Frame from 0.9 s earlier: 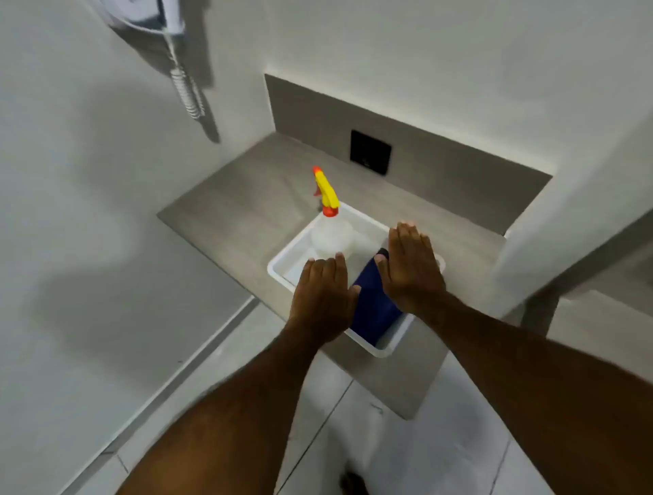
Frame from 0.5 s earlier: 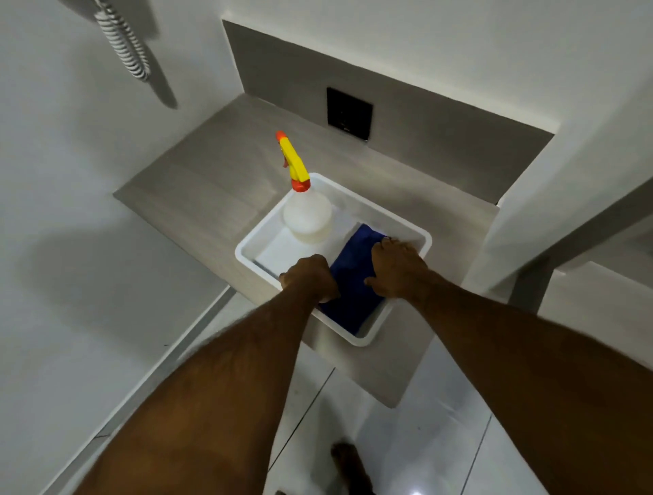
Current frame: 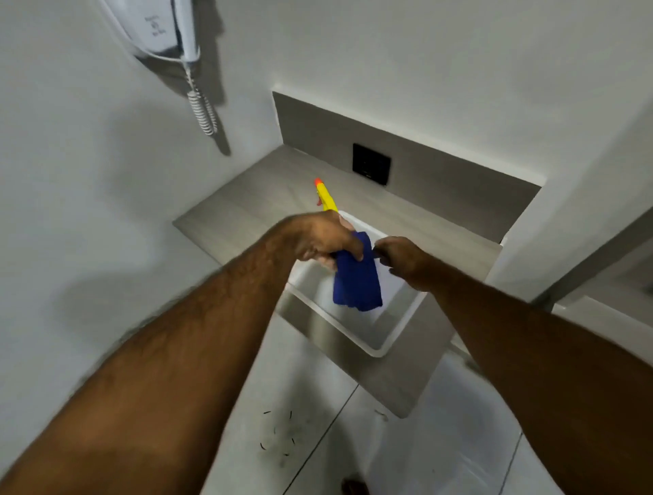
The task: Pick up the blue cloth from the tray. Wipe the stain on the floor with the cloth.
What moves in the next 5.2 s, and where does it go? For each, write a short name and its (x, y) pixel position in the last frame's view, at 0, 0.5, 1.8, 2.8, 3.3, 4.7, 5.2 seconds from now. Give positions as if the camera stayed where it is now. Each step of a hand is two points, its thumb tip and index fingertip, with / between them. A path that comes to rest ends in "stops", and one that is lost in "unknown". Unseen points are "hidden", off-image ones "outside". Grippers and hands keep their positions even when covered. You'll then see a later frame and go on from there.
blue cloth: (356, 274) (151, 376) (300, 428) (308, 455) (302, 458) (288, 447) (291, 466)
left hand: (361, 258)/(361, 254) (109, 353)/(126, 339) (251, 479)/(233, 463) (262, 494)/(240, 465) (262, 494)/(238, 462) (260, 493)/(228, 461) (259, 493)/(228, 461)
right hand: (371, 257)/(370, 259) (204, 333)/(200, 320) (307, 421)/(307, 413) (301, 473)/(293, 450) (298, 476)/(283, 460) (292, 464)/(270, 463) (296, 481)/(274, 484)

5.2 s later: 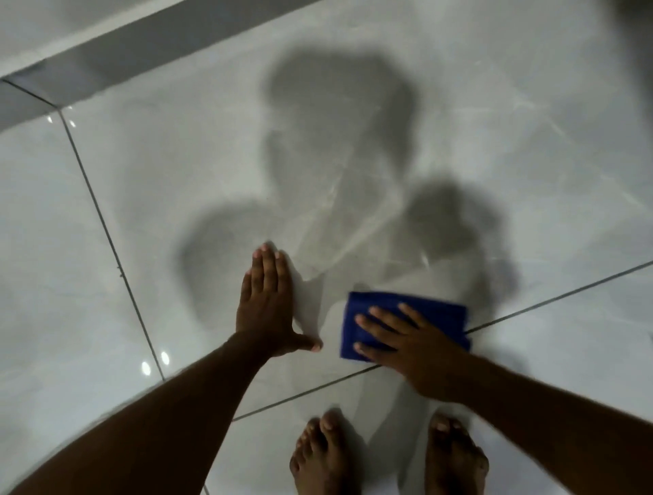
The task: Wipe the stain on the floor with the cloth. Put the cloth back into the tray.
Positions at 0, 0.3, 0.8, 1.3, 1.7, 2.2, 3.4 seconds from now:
blue cloth: (404, 329) (407, 191) (513, 256) (421, 322) (421, 304) outside hidden
left hand: (327, 348)/(274, 250) (328, 348)/(275, 249) (330, 352)/(278, 250) (326, 350)/(277, 249) (391, 305)/(354, 302) outside/(595, 420) unknown
right hand: (408, 364)/(359, 343) (383, 202)/(371, 155) (497, 273)/(472, 225) (420, 343)/(369, 333) (436, 325)/(475, 288) outside unknown

